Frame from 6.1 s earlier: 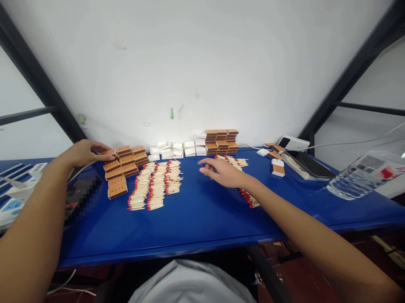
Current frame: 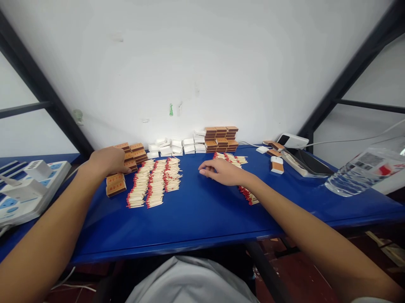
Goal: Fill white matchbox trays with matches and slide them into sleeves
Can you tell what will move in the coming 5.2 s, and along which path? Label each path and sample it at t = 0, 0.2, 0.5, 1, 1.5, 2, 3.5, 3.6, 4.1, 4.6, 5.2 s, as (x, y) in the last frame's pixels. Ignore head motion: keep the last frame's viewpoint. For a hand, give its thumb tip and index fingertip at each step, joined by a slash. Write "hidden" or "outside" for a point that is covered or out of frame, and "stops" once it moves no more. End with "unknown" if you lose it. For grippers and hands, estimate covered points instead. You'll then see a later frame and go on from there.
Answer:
white matchbox tray: (199, 132) (199, 132) (199, 132) (199, 132) (199, 132) (199, 132) (194, 143) (198, 151) (198, 179) stops
red-tipped match: hidden hidden hidden hidden hidden hidden hidden hidden (218, 162) (211, 164) (197, 181)
left hand: (135, 172)/(118, 170) (135, 173)/(118, 170) (137, 167)/(120, 163) (141, 158)/(128, 159) (143, 157)/(136, 150) (146, 155)/(142, 139) (163, 160)/(160, 162) (165, 161)/(162, 164) (193, 188)/(190, 174) (194, 185)/(190, 181) (192, 189)/(191, 180)
right hand: (201, 171)/(199, 174) (201, 172)/(199, 174) (200, 172)/(199, 174) (201, 172)/(200, 175) (200, 172)/(200, 175) (201, 172)/(200, 175) (195, 149)/(194, 150) (198, 155)/(197, 158) (218, 157)/(221, 160) (214, 164)/(216, 166) (201, 181)/(202, 183)

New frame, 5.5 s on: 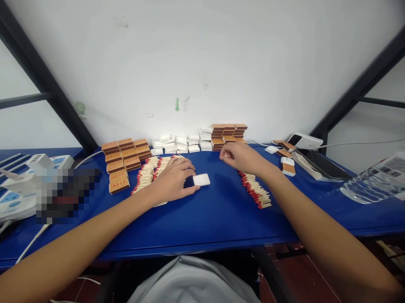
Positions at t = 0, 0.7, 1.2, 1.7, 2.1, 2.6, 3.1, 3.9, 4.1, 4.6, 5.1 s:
red-tipped match: hidden hidden (224, 161) (201, 173) (199, 180) hidden hidden hidden hidden hidden hidden
red-tipped match: hidden hidden hidden hidden hidden hidden (225, 161) (215, 163) (200, 176) (197, 183) (198, 184)
right hand: (223, 158)/(222, 161) (229, 159)/(229, 161) (226, 162)/(228, 164) (202, 174)/(205, 176) (203, 178)/(204, 182) (225, 162)/(229, 165) (229, 159)/(229, 162) (216, 162)/(220, 165) (203, 175)/(207, 177) (202, 183)/(204, 183) (199, 183)/(202, 183)

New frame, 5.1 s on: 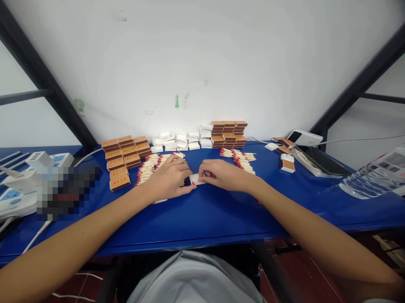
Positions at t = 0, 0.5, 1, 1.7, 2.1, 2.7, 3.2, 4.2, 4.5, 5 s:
red-tipped match: hidden hidden hidden (226, 160) (226, 162) (204, 170) (216, 191) (216, 191) (216, 191) (211, 189)
red-tipped match: hidden hidden hidden hidden hidden (206, 173) (205, 177) (214, 184) (215, 188) (211, 188)
right hand: (199, 179)/(203, 180) (229, 156)/(229, 159) (228, 155)/(229, 158) (224, 159)/(228, 162) (223, 165)/(228, 163) (205, 171)/(210, 172) (213, 180)/(220, 180) (216, 183)/(220, 183) (219, 194)/(220, 189) (214, 189)/(217, 190)

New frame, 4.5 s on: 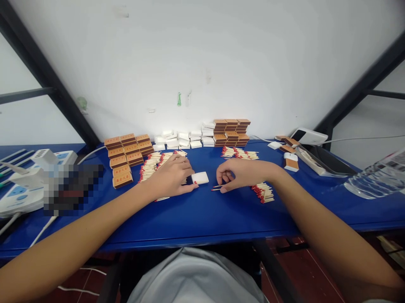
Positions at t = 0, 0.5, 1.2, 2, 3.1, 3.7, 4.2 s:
red-tipped match: (217, 189) (213, 187) (203, 182) hidden hidden hidden hidden
red-tipped match: (217, 186) (213, 186) (203, 181) hidden hidden hidden hidden
red-tipped match: hidden hidden hidden (227, 157) (207, 167) (200, 177) hidden
right hand: (221, 192)/(222, 188) (216, 188)/(219, 188) (208, 179)/(209, 181) (233, 157)/(232, 160) (209, 165)/(212, 167) (203, 174)/(203, 176) (230, 154)/(230, 157)

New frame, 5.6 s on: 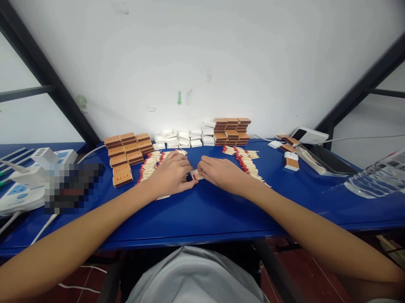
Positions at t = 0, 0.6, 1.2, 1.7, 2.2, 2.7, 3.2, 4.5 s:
red-tipped match: hidden hidden (226, 153) (223, 154) (200, 172) hidden hidden hidden
red-tipped match: hidden hidden hidden hidden hidden hidden (227, 152) (202, 171)
right hand: (202, 172)/(203, 173) (224, 151)/(223, 153) (229, 154)/(230, 156) (226, 154)/(229, 157) (205, 169)/(208, 172) (214, 158)/(215, 161) (229, 153)/(231, 156) (205, 170)/(206, 172)

